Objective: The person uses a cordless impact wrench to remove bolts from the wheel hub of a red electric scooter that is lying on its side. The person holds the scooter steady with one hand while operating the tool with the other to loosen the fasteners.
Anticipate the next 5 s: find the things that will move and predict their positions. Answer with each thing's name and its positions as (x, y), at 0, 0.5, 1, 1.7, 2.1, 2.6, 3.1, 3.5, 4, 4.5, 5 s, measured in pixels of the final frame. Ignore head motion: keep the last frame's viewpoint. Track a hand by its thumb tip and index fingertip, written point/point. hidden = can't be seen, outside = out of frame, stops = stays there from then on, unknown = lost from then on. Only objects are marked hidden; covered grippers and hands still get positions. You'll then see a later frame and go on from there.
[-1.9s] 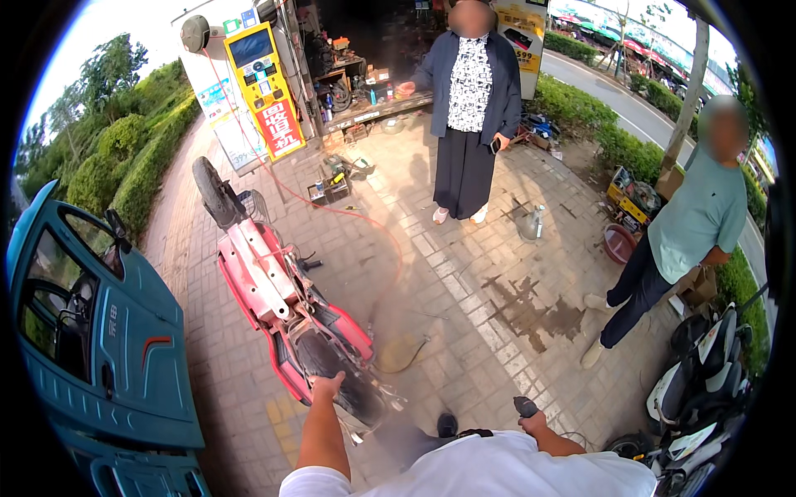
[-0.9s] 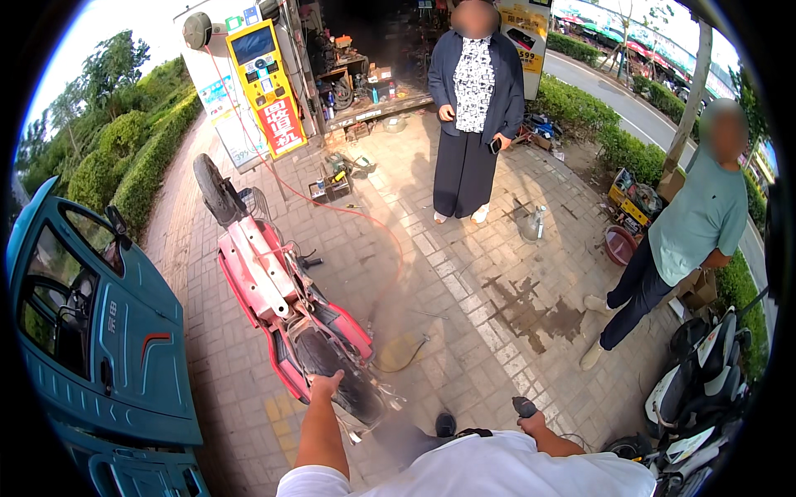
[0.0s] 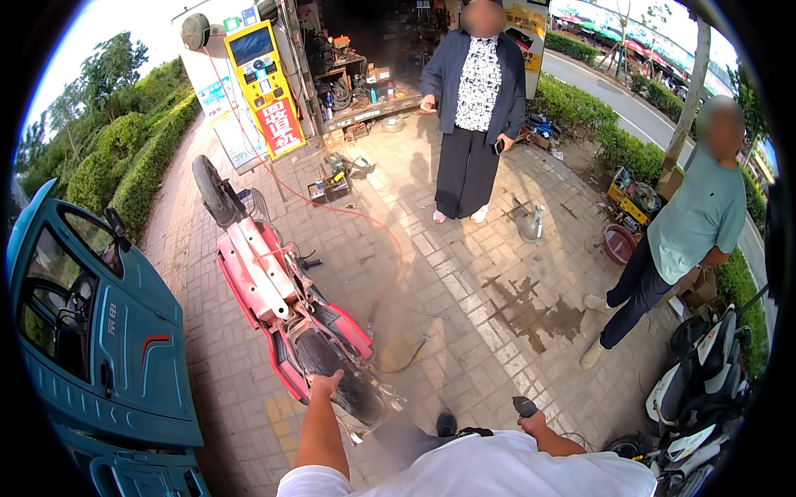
black cordless impact wrench: (525, 406) (526, 407) (526, 406) (525, 406) (525, 407) (526, 408) (520, 422) (467, 415) (391, 410) (359, 399) (354, 394)
left hand: (342, 372)/(305, 379) (342, 372)/(304, 379) (343, 372)/(305, 379) (342, 372)/(304, 379) (342, 372)/(304, 379) (342, 374)/(303, 379) (339, 382)/(302, 390) (329, 374)/(297, 379) stops
right hand: (518, 421)/(523, 419) (518, 420)/(523, 417) (518, 423)/(525, 416) (518, 422)/(524, 415) (519, 421)/(524, 418) (519, 423)/(524, 417) (515, 438)/(520, 429) (469, 429)/(470, 404) (391, 427)/(393, 397) (360, 415)/(361, 386) (357, 410)/(358, 382)

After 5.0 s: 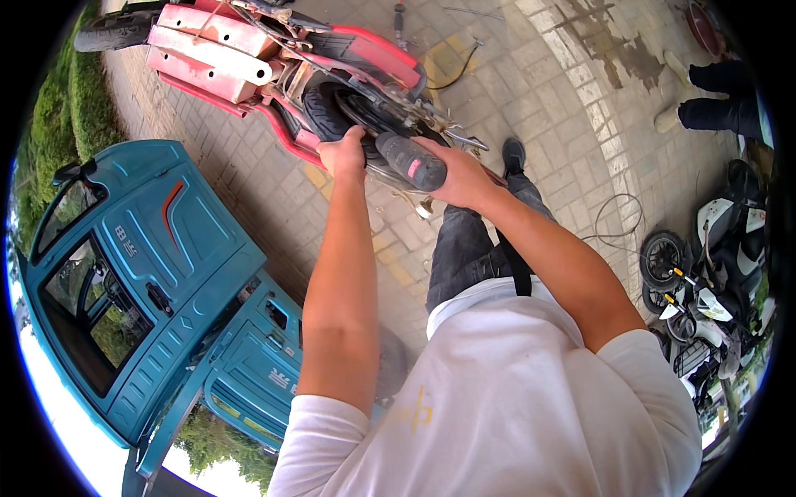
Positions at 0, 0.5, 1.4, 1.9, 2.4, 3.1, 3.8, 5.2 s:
black cordless impact wrench: (412, 162) (429, 173) (430, 174) (427, 174) (418, 167) (413, 161) (431, 172) (402, 147)
left hand: (359, 129)/(334, 142) (349, 130)/(338, 135) (349, 127)/(338, 126) (346, 127)/(338, 129) (351, 125)/(341, 128) (349, 125)/(331, 127) (344, 117)/(335, 129) (357, 123)/(344, 137)
right hand: (422, 186)/(413, 139) (435, 196)/(429, 149) (436, 197)/(432, 152) (430, 194)/(427, 150) (424, 188)/(420, 146) (423, 182)/(414, 139) (440, 193)/(431, 149) (411, 164)/(400, 125)

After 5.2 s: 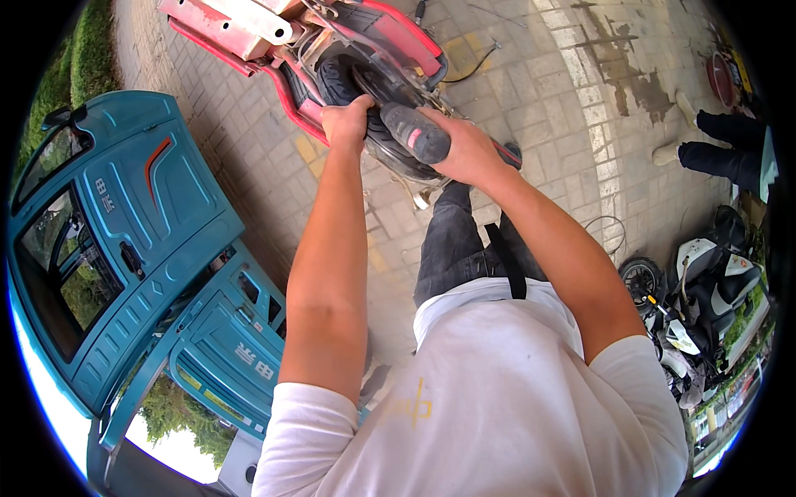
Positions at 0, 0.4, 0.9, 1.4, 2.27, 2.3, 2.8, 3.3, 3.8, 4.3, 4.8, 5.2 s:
black cordless impact wrench: (417, 133) (429, 148) (442, 165) (503, 187) (465, 171) (462, 171) (471, 166) (474, 166) (441, 151) (425, 125) (452, 153) (433, 134)
red scooter's black rear wheel: (371, 106) (373, 105) (370, 108) (384, 117) stops
left hand: (369, 101)/(351, 113) (362, 98)/(350, 106) (350, 92)/(341, 98) (351, 79)/(333, 95) (386, 120)/(349, 133) (385, 119)/(349, 131) (378, 89)/(326, 118) (365, 94)/(341, 108) (370, 92)/(348, 108) (370, 92)/(354, 107) (373, 89)/(343, 106) (373, 92)/(343, 107)
right hand: (423, 152)/(418, 110) (431, 167)/(431, 124) (449, 189)/(446, 141) (507, 213)/(504, 165) (475, 202)/(466, 149) (471, 201)/(462, 148) (472, 193)/(470, 144) (475, 194)/(475, 144) (447, 181)/(439, 128) (431, 154)/(422, 108) (458, 182)/(449, 134) (441, 166)/(430, 116)

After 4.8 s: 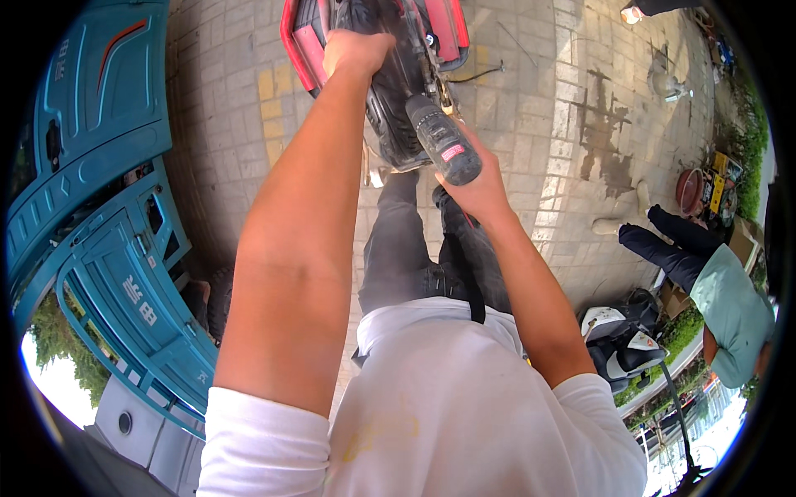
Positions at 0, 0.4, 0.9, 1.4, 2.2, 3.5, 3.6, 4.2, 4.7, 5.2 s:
black cordless impact wrench: (443, 140) (435, 112) (442, 155) (433, 119) (433, 123) (531, 94) (524, 80) (476, 2) (420, 5) (423, 4)
red scooter's black rear wheel: (389, 77) (384, 75) (386, 76) (383, 74) (385, 77) (390, 49) (383, 50) (374, 52) (377, 70) (382, 71)
left hand: (391, 43)/(345, 46) (389, 46)/(344, 48) (388, 47)/(343, 50) (386, 45)/(342, 48) (387, 47)/(354, 55) (424, 98)/(360, 96) (421, 98)/(360, 99) (399, 93)/(367, 100) (399, 86)/(370, 89) (399, 82)/(371, 85)
right hand: (437, 172)/(449, 120) (428, 147)/(440, 95) (437, 184)/(450, 131) (429, 149)/(441, 102) (429, 154)/(443, 104) (538, 130)/(526, 83) (535, 113)/(518, 71) (501, 22)/(476, 6) (454, 18)/(433, 11) (456, 18)/(437, 13)

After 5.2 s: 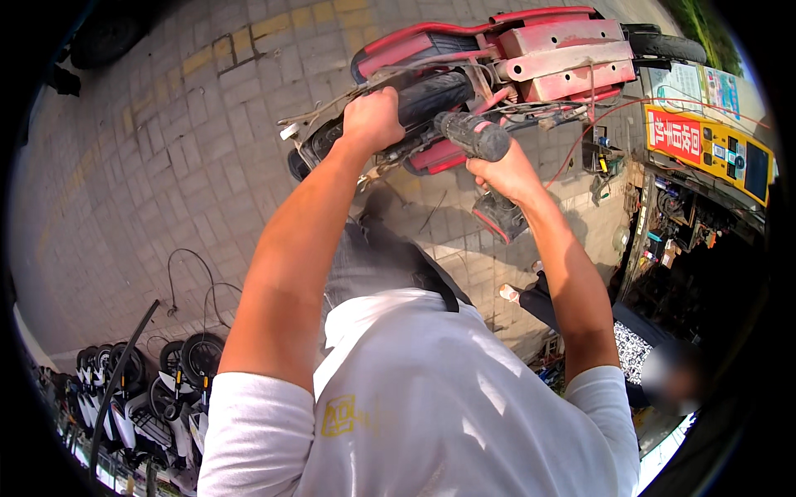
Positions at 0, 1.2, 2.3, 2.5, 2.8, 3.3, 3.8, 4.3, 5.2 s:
black cordless impact wrench: (475, 138) (478, 135) (486, 136) (488, 125) (482, 134) (481, 132) (481, 133) (469, 148) (479, 137)
left hand: (393, 128)/(385, 105) (403, 121)/(396, 102) (372, 146)/(360, 112) (386, 133)/(374, 110) (390, 129)/(380, 105) (395, 127)/(384, 104) (400, 124)/(389, 103) (402, 120)/(394, 100) (403, 134)/(393, 88)
right hand: (470, 163)/(469, 148) (471, 161)/(470, 147) (475, 158)/(475, 141) (477, 151)/(476, 130) (472, 160)/(471, 134) (473, 156)/(473, 135) (471, 157)/(471, 143) (461, 171)/(462, 159) (469, 160)/(470, 140)

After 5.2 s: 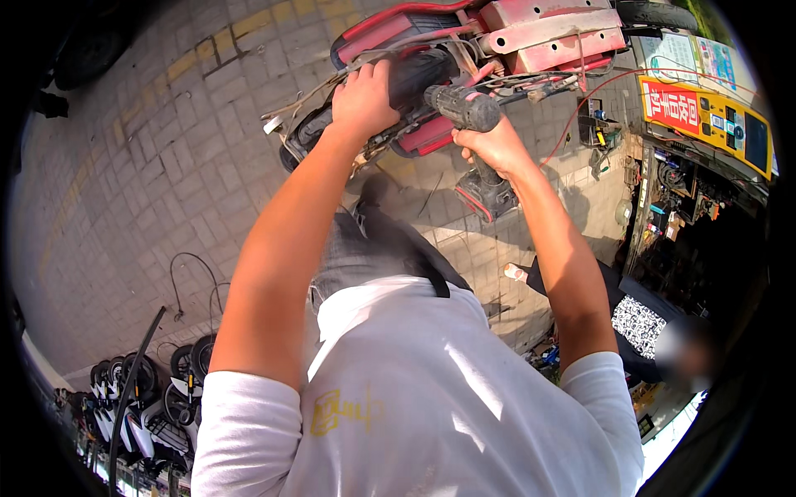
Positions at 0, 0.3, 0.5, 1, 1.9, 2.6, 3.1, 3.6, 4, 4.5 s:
left hand: (389, 116)/(375, 70) (361, 127)/(347, 96) (372, 117)/(357, 95) (375, 113)/(361, 92) (381, 111)/(366, 89) (382, 110)/(368, 88) stops

